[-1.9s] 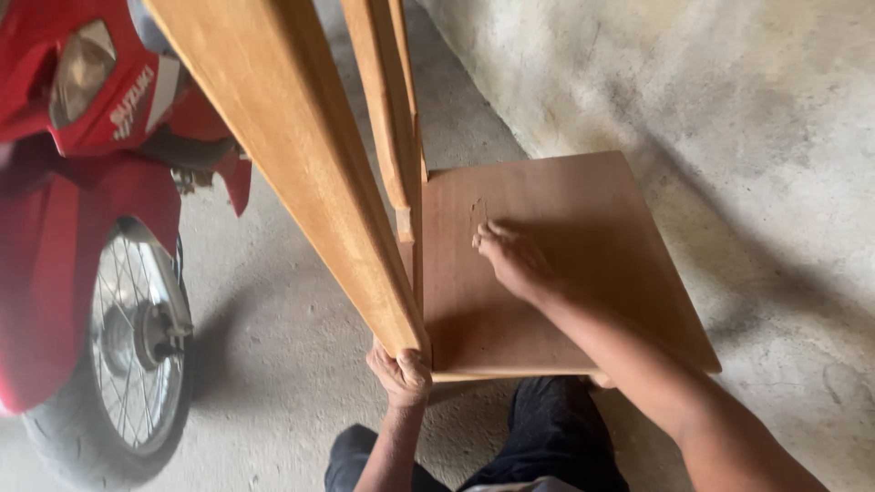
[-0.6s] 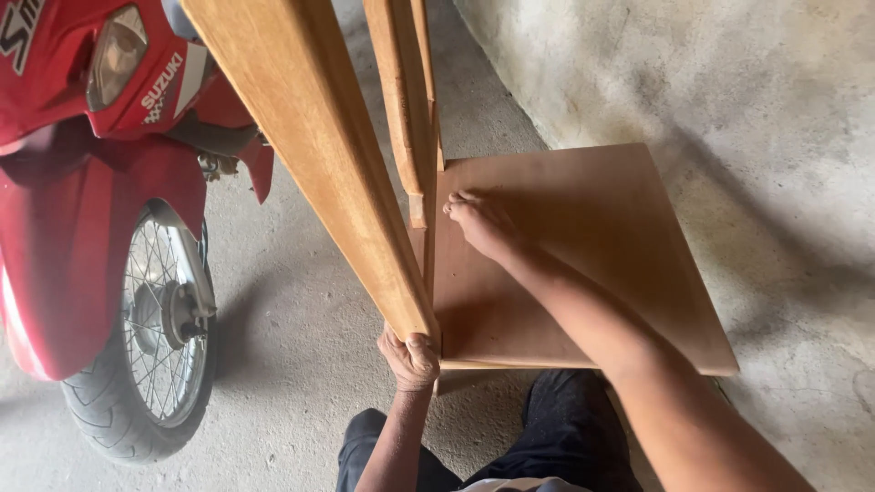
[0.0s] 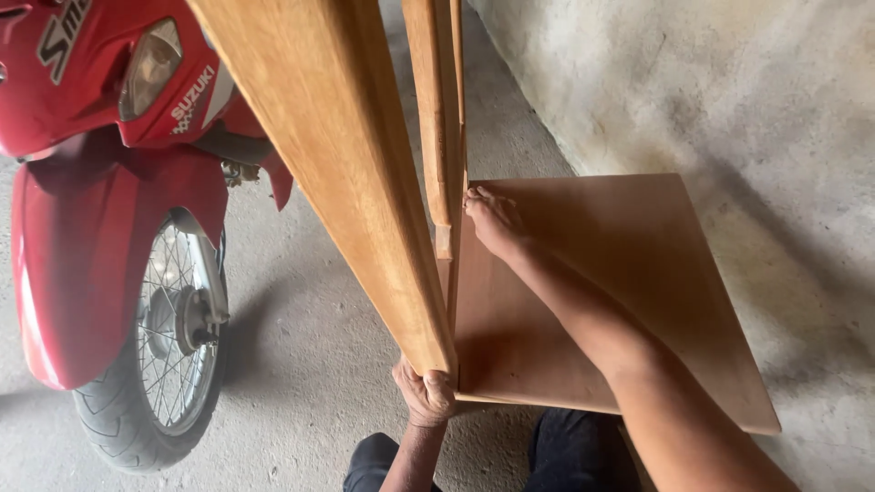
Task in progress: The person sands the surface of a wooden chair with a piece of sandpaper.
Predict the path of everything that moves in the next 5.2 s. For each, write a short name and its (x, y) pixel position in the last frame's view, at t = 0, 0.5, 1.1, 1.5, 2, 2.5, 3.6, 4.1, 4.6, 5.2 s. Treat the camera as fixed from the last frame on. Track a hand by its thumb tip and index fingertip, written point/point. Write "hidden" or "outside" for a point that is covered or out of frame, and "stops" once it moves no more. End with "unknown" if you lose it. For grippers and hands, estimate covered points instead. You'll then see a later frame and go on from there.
wooden chair: (487, 284) (491, 279) (493, 280) (495, 288) (488, 281) (488, 290) (497, 326) (488, 282) (497, 294) (490, 297)
folded piece of sandpaper: (474, 198) (479, 211) (479, 180) (484, 192) (483, 181) (486, 222) (480, 274) (481, 309) (490, 323) (512, 354)
left hand: (434, 371)/(438, 355) (437, 371)/(438, 355) (434, 370)/(437, 350) (437, 369)/(437, 344) (433, 366)/(421, 326) (432, 369)/(423, 326) (435, 365)/(426, 336) (434, 367)/(427, 337) (433, 370)/(427, 339) (412, 377)/(424, 361)
right hand: (473, 213)/(465, 210) (485, 206)/(481, 212) (476, 187)/(479, 192) (478, 175)/(481, 188) (478, 190)/(477, 196) (475, 218)/(465, 221) (468, 249)/(447, 244) (475, 321)/(442, 325) (486, 329)/(464, 327) (503, 391)/(489, 380)

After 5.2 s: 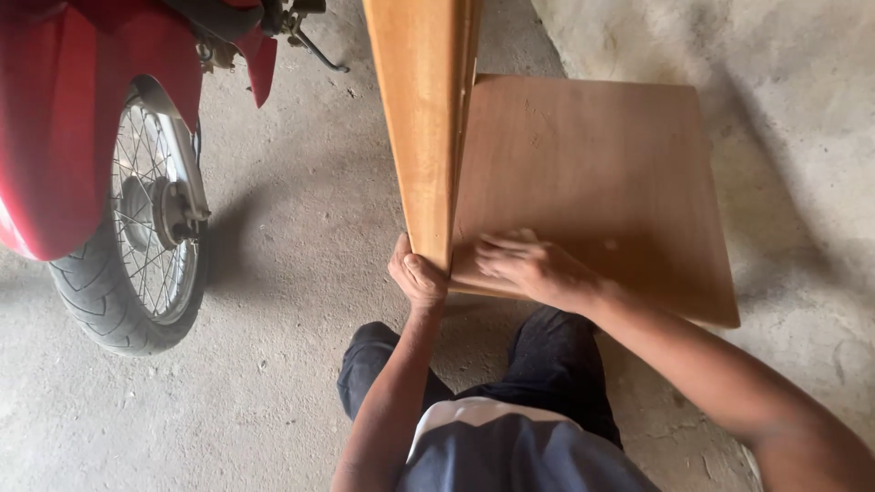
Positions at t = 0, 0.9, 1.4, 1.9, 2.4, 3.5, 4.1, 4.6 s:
wooden chair: (492, 184) (489, 186) (492, 183) (493, 183) (491, 178) (495, 166) (491, 176) (494, 180)
folded piece of sandpaper: (509, 242) (491, 255) (517, 258) (519, 258) (502, 218) (503, 195) (480, 209) (636, 250)
right hand: (496, 276)/(484, 266) (489, 283)/(467, 280) (494, 289)/(482, 285) (498, 292)/(480, 285) (492, 250)/(475, 251) (481, 234)/(468, 235) (479, 215)/(467, 212) (626, 286)/(606, 258)

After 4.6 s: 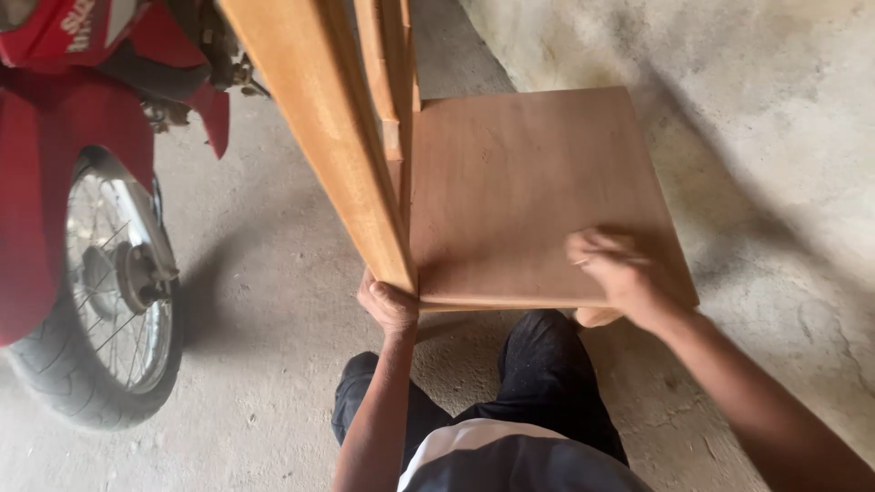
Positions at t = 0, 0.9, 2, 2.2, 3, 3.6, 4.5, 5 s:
wooden chair: (448, 200) (454, 197) (413, 196) (409, 203) (398, 208) (426, 209) (425, 199) (432, 199)
folded piece of sandpaper: (592, 245) (621, 185) (534, 160) (512, 183) (515, 148) (505, 231) (487, 301) (501, 270)
left hand: (376, 288)/(389, 264) (373, 281)/(384, 277) (341, 238)/(285, 235) (338, 243)/(288, 240) (342, 238)/(293, 236) (431, 295)/(382, 279) (484, 325)/(495, 298) (501, 287)/(513, 264)
right hand: (590, 280)/(567, 257) (624, 205)/(613, 204) (544, 167)/(532, 178) (516, 188)/(506, 199) (517, 141)/(510, 149) (504, 227)/(495, 226) (608, 160)/(631, 138) (608, 150)/(629, 136)

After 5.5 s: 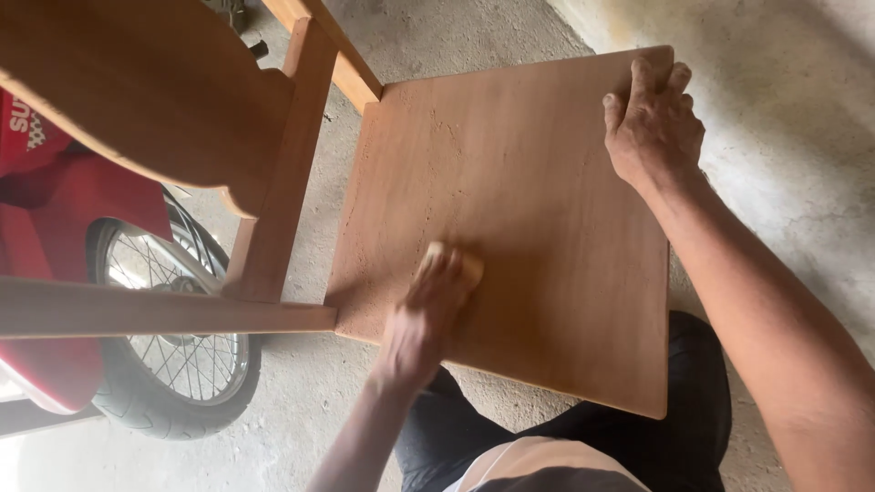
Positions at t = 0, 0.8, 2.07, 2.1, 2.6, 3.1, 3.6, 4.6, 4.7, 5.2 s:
folded piece of sandpaper: (454, 265) (438, 265) (472, 215) (473, 211) (481, 213) (474, 235) (477, 282) (455, 252) (448, 284) (463, 262)
left hand: (454, 287)/(467, 265) (447, 289)/(451, 266) (481, 253)/(489, 228) (481, 251)/(489, 226) (486, 241)/(489, 231) (479, 262)/(487, 249) (478, 306)/(489, 286) (461, 277)/(483, 242) (464, 312)/(471, 273) (464, 279)/(481, 245)
right hand: (611, 99)/(643, 62) (611, 91)/(652, 58) (614, 81)/(662, 37) (615, 81)/(664, 37) (615, 83)/(661, 42) (613, 80)/(662, 40) (612, 82)/(659, 44) (615, 81)/(666, 41) (615, 79)/(667, 40) (617, 80)/(669, 34)

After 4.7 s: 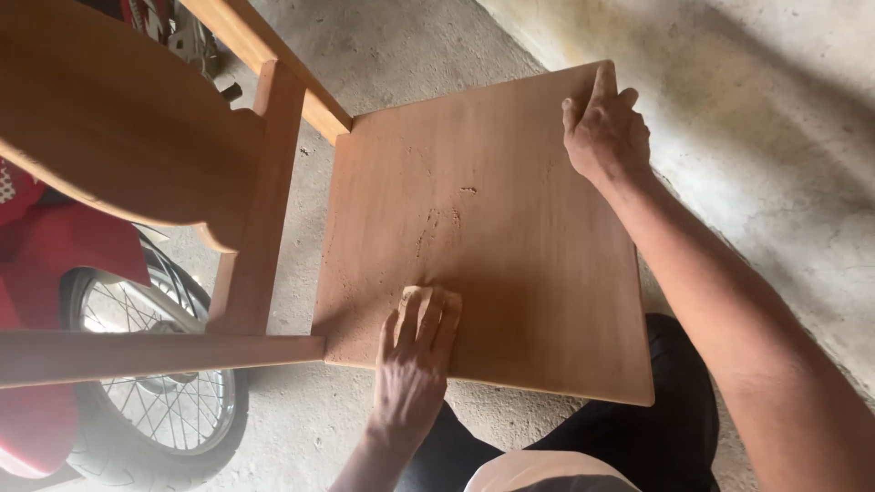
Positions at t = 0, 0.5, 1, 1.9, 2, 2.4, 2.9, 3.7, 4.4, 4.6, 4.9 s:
folded piece of sandpaper: (431, 302) (444, 280) (456, 224) (459, 272) (464, 232) (463, 326) (467, 333) (488, 277) (489, 220) (488, 243) (486, 261)
left hand: (448, 328)/(452, 290) (446, 296)/(459, 262) (456, 260)/(472, 224) (458, 287)/(479, 265) (467, 250)/(482, 230) (469, 334)/(487, 316) (464, 352)/(492, 326) (487, 301)/(507, 283) (491, 246)/(514, 222) (499, 267)/(515, 241) (486, 278)/(510, 256)

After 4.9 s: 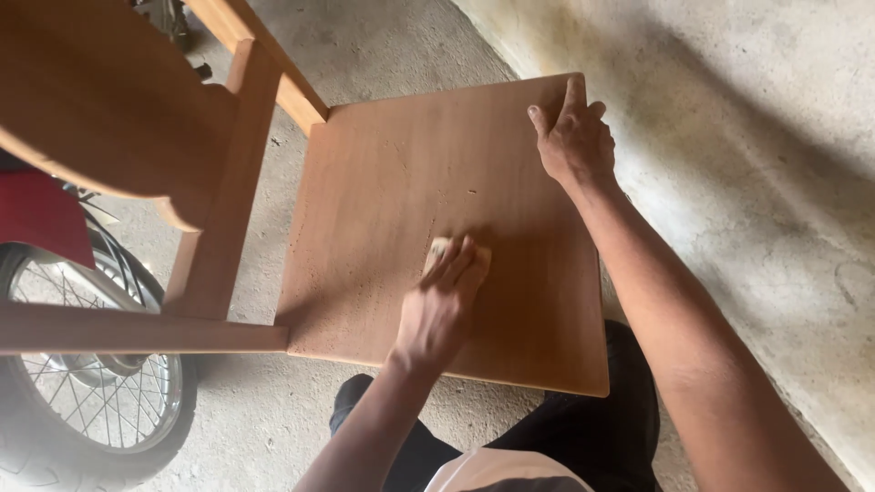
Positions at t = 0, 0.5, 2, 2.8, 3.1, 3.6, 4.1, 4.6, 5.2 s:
wooden chair: (339, 230) (339, 233) (247, 291) (312, 250) (302, 253) (296, 261) stops
folded piece of sandpaper: (459, 256) (443, 308) (467, 349) (481, 235) (491, 237) (494, 197) (498, 224) (490, 185) (455, 188)
left hand: (459, 272)/(483, 252) (443, 334)/(475, 293) (203, 336)/(105, 376) (275, 325)/(222, 312) (272, 320)/(235, 315) (266, 320)/(238, 317) (269, 319)/(233, 316) (268, 322)/(233, 316) (269, 324)/(223, 317)
right hand: (534, 109)/(577, 77) (533, 110)/(578, 72) (473, 348)/(450, 340) (496, 254)/(467, 238) (497, 246)/(485, 241) (503, 208)/(494, 209) (510, 237)/(489, 223) (492, 198)/(496, 197) (459, 206)/(444, 199)

